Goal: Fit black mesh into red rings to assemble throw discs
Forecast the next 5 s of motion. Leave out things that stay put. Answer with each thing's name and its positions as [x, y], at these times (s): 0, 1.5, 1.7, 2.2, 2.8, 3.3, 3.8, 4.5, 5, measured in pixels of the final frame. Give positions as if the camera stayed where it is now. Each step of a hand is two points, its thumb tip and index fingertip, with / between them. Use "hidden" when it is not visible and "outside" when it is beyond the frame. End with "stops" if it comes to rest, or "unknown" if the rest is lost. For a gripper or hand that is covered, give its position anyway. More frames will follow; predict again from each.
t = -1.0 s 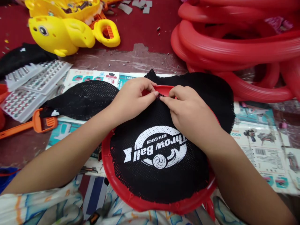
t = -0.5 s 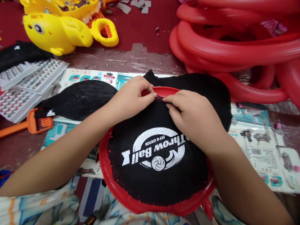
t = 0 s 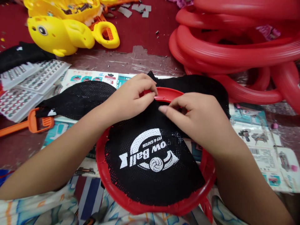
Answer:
left hand: [152, 93]/[155, 97] [158, 96]/[153, 99] [157, 96]/[153, 100] [158, 95]/[154, 98] [157, 96]/[151, 99] [155, 96]/[151, 99] [154, 96]/[150, 98] [158, 100]/[158, 98] [160, 98]/[157, 100]
right hand: [162, 108]/[169, 113] [178, 101]/[175, 104] [176, 100]/[169, 101] [173, 101]/[164, 102] [178, 97]/[174, 91] [180, 97]/[174, 94] [178, 103]/[175, 100] [177, 109]/[174, 113] [178, 104]/[175, 109]

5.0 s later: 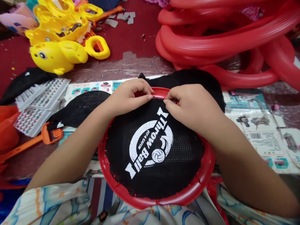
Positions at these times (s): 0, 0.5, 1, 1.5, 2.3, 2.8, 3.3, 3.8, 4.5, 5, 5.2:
red plastic ring with pegs: [157, 148] [157, 146] [156, 145] [156, 146] [154, 148] [152, 147] [153, 148] [153, 146] [151, 146] stops
black mesh with Throw Ball logo: [154, 147] [155, 145] [155, 144] [156, 143] [152, 146] [150, 147] [150, 146] [151, 143] stops
left hand: [151, 96]/[150, 99] [150, 91]/[146, 94] [150, 92]/[147, 95] [149, 91]/[148, 94] [152, 101]/[158, 82] [148, 102]/[150, 90] [148, 97]/[146, 98] [148, 90]/[145, 92] [147, 92]/[145, 95] stops
right hand: [170, 100]/[168, 104] [170, 95]/[169, 99] [170, 92]/[169, 97] [171, 93]/[168, 96] [182, 96]/[181, 101] [167, 105]/[169, 111] [168, 98]/[166, 103] [167, 92]/[166, 96] [169, 93]/[167, 98] [168, 89]/[167, 95] [169, 89]/[166, 94]

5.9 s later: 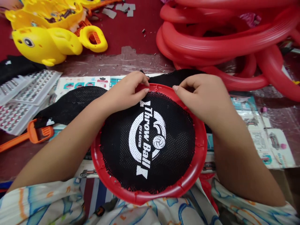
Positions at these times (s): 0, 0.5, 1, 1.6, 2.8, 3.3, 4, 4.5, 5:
red plastic ring with pegs: [149, 143] [147, 145] [149, 146] [149, 144] [148, 146] [149, 146] [150, 145] [148, 148] [146, 149]
left hand: [146, 91]/[147, 88] [134, 103]/[135, 84] [149, 94]/[146, 94] [147, 87]/[143, 89] [148, 90]/[143, 92] [147, 91]/[145, 92] [148, 94]/[150, 94] [106, 100]/[106, 90] [119, 185]/[120, 175]
right hand: [176, 88]/[176, 96] [170, 106]/[172, 108] [166, 97]/[163, 100] [167, 91]/[166, 96] [176, 100]/[176, 104] [178, 104]/[176, 108] [173, 96]/[165, 98] unknown

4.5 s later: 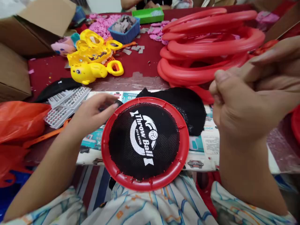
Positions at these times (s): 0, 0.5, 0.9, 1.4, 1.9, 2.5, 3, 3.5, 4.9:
red plastic ring with pegs: [145, 143] [143, 144] [131, 134] [111, 119] [63, 65] [49, 44] [18, 33] [28, 37] [81, 47]
black mesh with Throw Ball logo: [144, 139] [143, 139] [133, 126] [121, 112] [84, 64] [64, 47] [46, 46] hidden [102, 58]
red plastic cover ring: [197, 20] [197, 20] [197, 20] outside hidden [63, 20] [45, 26] [50, 28] [92, 45]
left hand: [119, 105]/[119, 100] [120, 172]/[121, 168] [96, 137]/[101, 131] [66, 107]/[75, 92] [23, 83]/[77, 62] [63, 98]/[63, 82] [78, 106]/[58, 82] [91, 105]/[62, 80] [106, 92]/[89, 84]

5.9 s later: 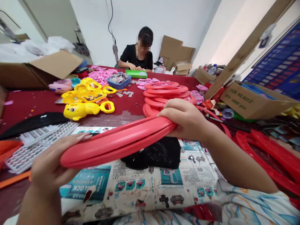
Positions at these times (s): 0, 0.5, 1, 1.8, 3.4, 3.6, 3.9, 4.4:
red plastic ring with pegs: [119, 146] [117, 154] [110, 151] [112, 151] [82, 175] [83, 164] [93, 157] [89, 156]
black mesh with Throw Ball logo: [111, 124] [115, 140] [111, 140] [112, 140] [86, 157] [90, 150] [99, 143] [91, 142]
red plastic cover ring: [118, 137] [116, 145] [110, 145] [111, 145] [83, 166] [84, 158] [93, 150] [88, 149]
right hand: [158, 126]/[157, 121] [127, 154]/[134, 146] [119, 152]/[125, 143] [117, 155]/[122, 143] [129, 150]/[124, 134] [129, 148]/[128, 138] [119, 149]/[121, 139] [103, 161]/[109, 141]

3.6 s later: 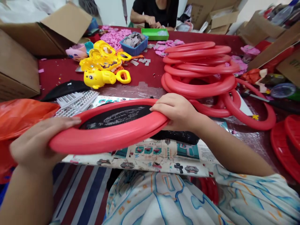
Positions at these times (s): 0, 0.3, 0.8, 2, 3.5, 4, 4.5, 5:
red plastic ring with pegs: [112, 129] [120, 124] [116, 121] [114, 120] [115, 129] [118, 130] [116, 129] [115, 131]
black mesh with Throw Ball logo: [116, 117] [124, 110] [116, 107] [116, 110] [121, 115] [120, 116] [119, 116] [113, 116]
red plastic cover ring: [112, 123] [119, 117] [115, 114] [114, 115] [115, 122] [117, 123] [116, 122] [114, 124]
right hand: [154, 120]/[152, 110] [143, 119]/[145, 110] [130, 128]/[134, 109] [152, 110]/[151, 106] [156, 125]/[155, 115] [136, 150]/[135, 114] [130, 142]/[129, 119] [125, 141]/[118, 121]

